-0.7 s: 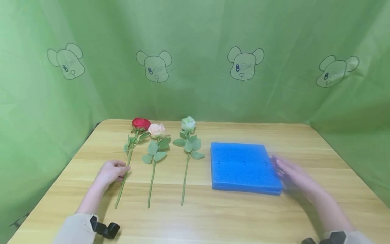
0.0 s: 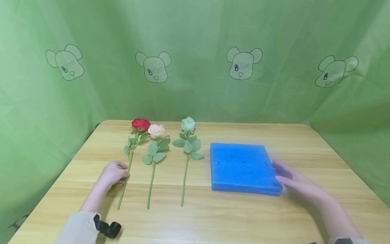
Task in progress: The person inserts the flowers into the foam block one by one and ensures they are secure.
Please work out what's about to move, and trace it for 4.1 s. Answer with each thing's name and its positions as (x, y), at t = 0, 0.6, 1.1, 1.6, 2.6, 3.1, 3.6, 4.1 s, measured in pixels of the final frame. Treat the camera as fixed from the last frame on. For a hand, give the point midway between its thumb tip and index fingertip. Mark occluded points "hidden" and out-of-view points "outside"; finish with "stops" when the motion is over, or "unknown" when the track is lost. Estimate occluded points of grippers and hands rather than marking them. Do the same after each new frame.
red rose: (132, 153) (133, 153) (134, 151) (128, 137) (171, 107) (200, 108) (220, 99) (239, 94)
left hand: (139, 172) (141, 170) (143, 171) (143, 161) (185, 144) (209, 145) (228, 140) (246, 135)

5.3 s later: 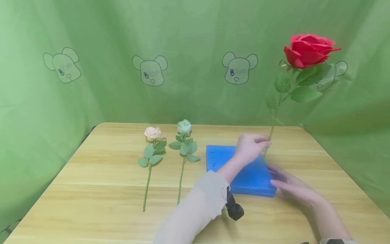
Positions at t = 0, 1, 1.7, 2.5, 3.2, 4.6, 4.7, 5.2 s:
red rose: (278, 106) (283, 113) (280, 112) (279, 117) stops
left hand: (279, 140) (282, 144) (281, 144) (278, 149) (276, 152) (224, 141) (218, 141) (194, 147)

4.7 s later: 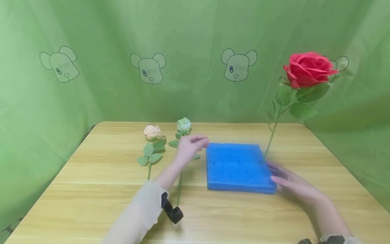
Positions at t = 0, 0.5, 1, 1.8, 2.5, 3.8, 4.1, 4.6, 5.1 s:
pale green rose: (183, 150) (183, 150) (183, 150) (184, 154) (189, 155) (189, 132) (196, 126) (208, 115) (221, 110)
left hand: (217, 139) (194, 146) (189, 159) (193, 170) (196, 170) (197, 153) (205, 149) (218, 143) (229, 139)

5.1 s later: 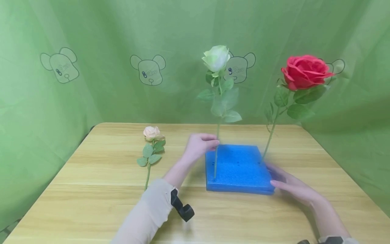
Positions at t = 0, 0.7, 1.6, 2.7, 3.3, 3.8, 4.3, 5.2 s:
pale green rose: (220, 110) (233, 104) (242, 109) (249, 118) (248, 123) stops
left hand: (228, 140) (241, 135) (249, 134) (254, 141) (252, 145) (253, 146) (252, 147) (225, 145)

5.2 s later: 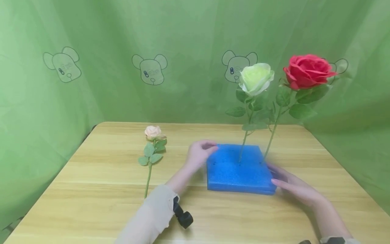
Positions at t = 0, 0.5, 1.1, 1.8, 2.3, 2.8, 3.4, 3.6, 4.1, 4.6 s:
peach rose: (151, 161) (151, 161) (151, 161) (151, 161) (151, 161) (151, 161) (153, 160) (155, 160) (159, 160) (162, 149)
left hand: (227, 145) (196, 141) (168, 144) (154, 160) (158, 167) (162, 171) (164, 171) (166, 171) (171, 171) (174, 163)

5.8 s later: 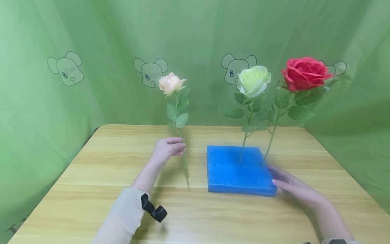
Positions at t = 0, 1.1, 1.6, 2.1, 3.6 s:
peach rose: (177, 127) (210, 116) (220, 121) (220, 124) (221, 133)
left hand: (194, 142) (221, 137) (228, 140) (228, 143) (228, 150)

